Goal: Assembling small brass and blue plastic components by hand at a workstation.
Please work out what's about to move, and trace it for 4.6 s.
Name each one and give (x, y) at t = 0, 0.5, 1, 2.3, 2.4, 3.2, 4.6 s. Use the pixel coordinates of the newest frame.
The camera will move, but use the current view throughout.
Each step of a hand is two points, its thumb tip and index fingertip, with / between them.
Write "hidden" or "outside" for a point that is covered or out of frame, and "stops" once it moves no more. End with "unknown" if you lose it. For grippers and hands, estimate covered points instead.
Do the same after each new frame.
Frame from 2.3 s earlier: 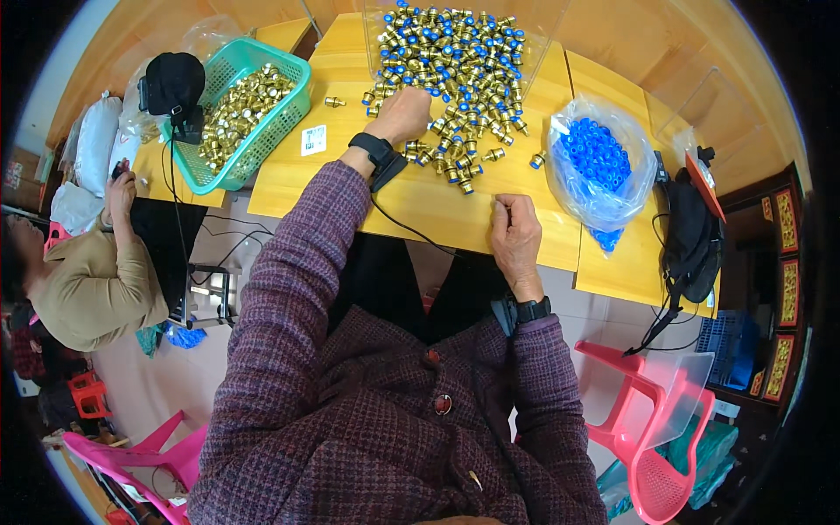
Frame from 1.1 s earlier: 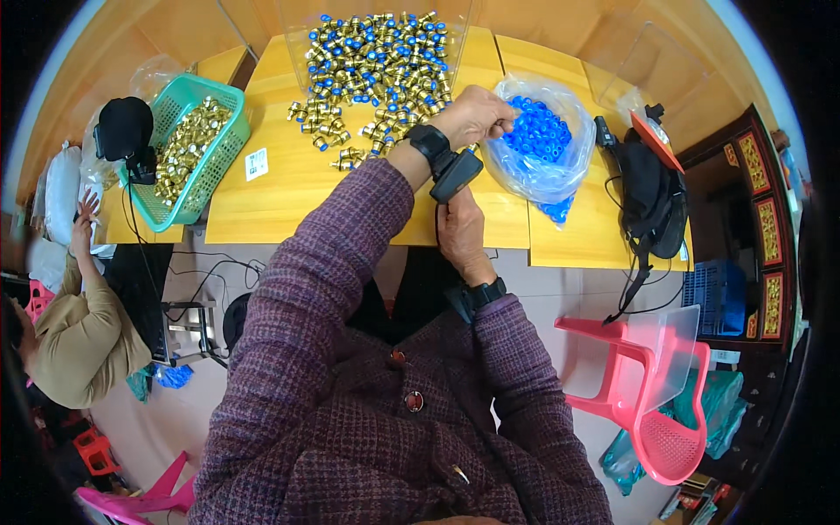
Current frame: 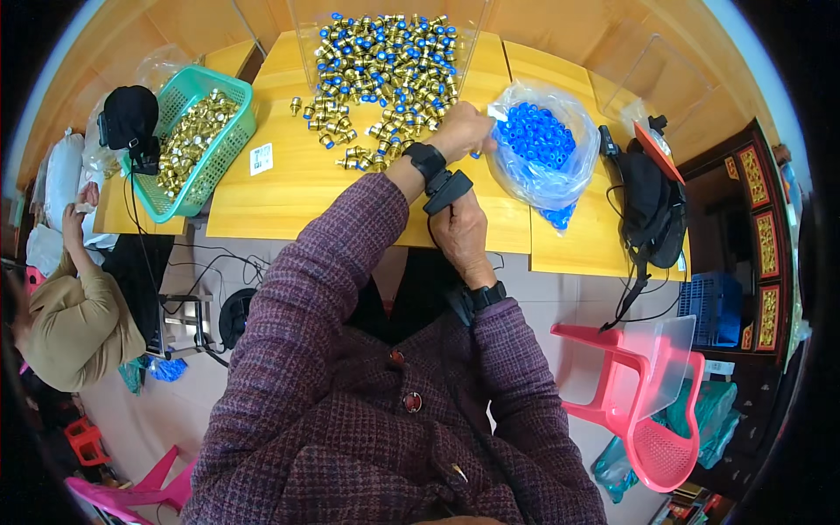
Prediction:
left hand: (496, 120)/(494, 132) (503, 128)/(500, 135) (413, 117)/(416, 118) (337, 109)/(334, 106) stops
right hand: (447, 200)/(445, 188) (449, 201)/(446, 192) (452, 200)/(452, 198) (394, 111)/(375, 94) (394, 111)/(375, 93) (404, 119)/(400, 111) (376, 128)/(383, 123)

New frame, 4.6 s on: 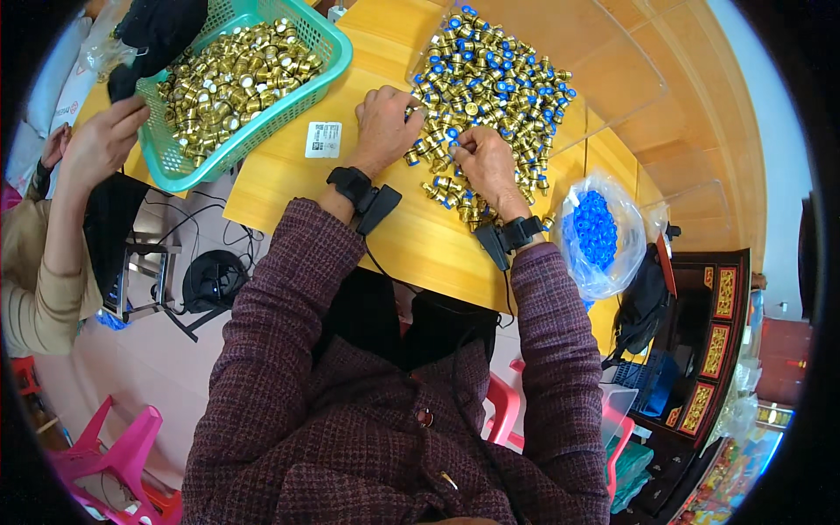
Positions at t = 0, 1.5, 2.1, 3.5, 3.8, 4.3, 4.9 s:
small white insert: hidden hidden hidden hidden hidden (486, 140) (472, 163)
right hand: (455, 151)/(462, 148) (604, 226)/(610, 223) (471, 145)/(467, 135) (453, 140)/(460, 138) (455, 140)/(465, 136) (490, 130)/(483, 131) (482, 166)/(485, 165)

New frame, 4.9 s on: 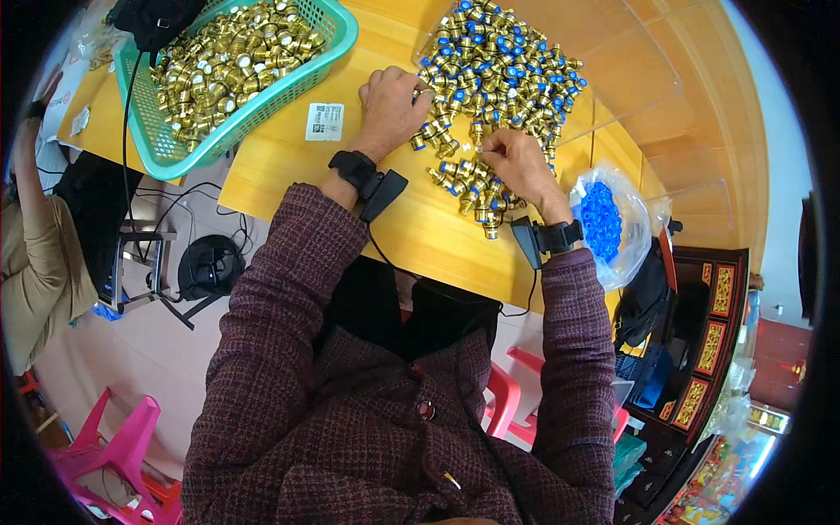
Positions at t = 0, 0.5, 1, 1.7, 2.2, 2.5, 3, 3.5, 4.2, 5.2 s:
small white insert: (479, 150) (476, 146) (472, 148) (466, 146) (467, 147) (473, 142) (456, 111) (448, 112) hidden hidden
small white insert: hidden hidden hidden hidden hidden (438, 81) (440, 111) (432, 117) (398, 90) (404, 89)
right hand: (489, 152)/(492, 152) (481, 150)/(482, 143) (478, 154)/(481, 146) (475, 151)/(474, 143) (473, 151)/(476, 144) (477, 145)/(482, 138) (459, 113)/(462, 105) (459, 117)/(459, 113) (479, 151)/(482, 149) (439, 116)/(430, 105)

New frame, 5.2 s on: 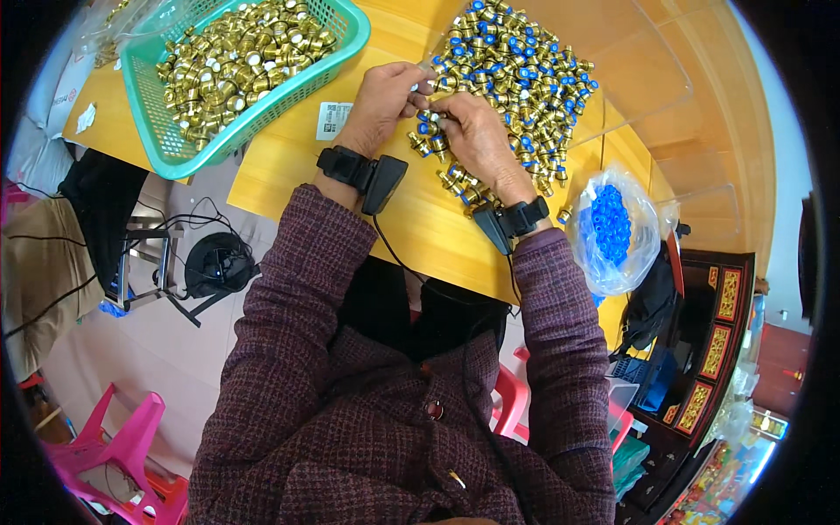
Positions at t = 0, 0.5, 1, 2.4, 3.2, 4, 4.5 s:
brass valve with white end: (440, 119) (449, 132) (462, 116) hidden hidden hidden hidden
left hand: (423, 69)/(433, 77) (434, 76)/(436, 85) (459, 110)/(459, 111) (436, 83)/(448, 87) (425, 52)/(450, 76) (432, 71)/(448, 76) (434, 72)/(448, 78)
right hand: (450, 116)/(441, 104) (456, 137)/(454, 119) (463, 129)/(473, 118) (514, 179)/(506, 171) (519, 184)/(514, 174) stops

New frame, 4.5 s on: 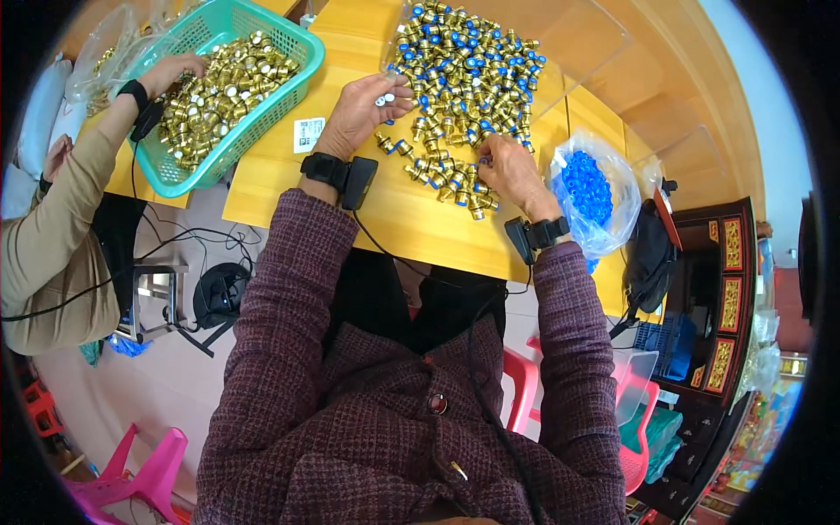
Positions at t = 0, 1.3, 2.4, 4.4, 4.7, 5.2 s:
small white insert: (388, 97) hidden (249, 75) hidden hidden hidden
small white insert: (381, 101) (376, 95) (235, 72) hidden hidden hidden
left hand: (390, 78)/(405, 81) (379, 91)/(392, 77) (201, 50)/(238, 39) (473, 241)/(479, 229) (467, 238)/(470, 229) (460, 234)/(462, 223)
right hand: (487, 162)/(487, 154) (597, 212)/(599, 208) (518, 195)/(530, 195) (473, 247)/(479, 220) (465, 251)/(475, 220) (470, 240)/(474, 222)

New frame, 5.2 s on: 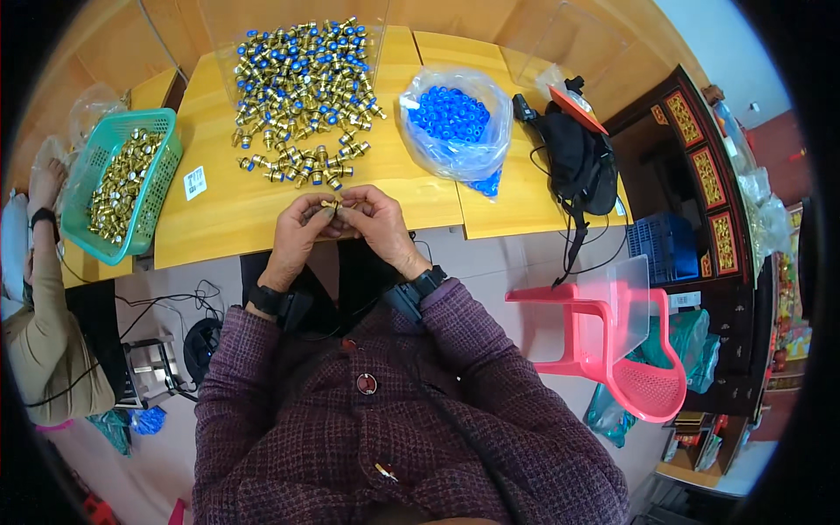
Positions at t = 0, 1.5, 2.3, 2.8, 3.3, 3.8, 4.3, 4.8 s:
brass valve fitting: (332, 205) (346, 208) (350, 211) (346, 217) (346, 218) (344, 214) stops
left hand: (328, 209)/(332, 200) (337, 208)/(343, 199) (338, 212)/(342, 207) (340, 223)/(336, 215) (340, 224)/(335, 220) (338, 218)/(337, 213) (336, 210)/(339, 200) (335, 211)/(340, 201)
right hand: (342, 211)/(342, 195) (350, 214)/(354, 202) (348, 220)/(350, 208) (353, 222)/(349, 210) (351, 225)/(347, 214) (348, 221)/(345, 210) (347, 212)/(347, 197) (347, 214)/(347, 202)

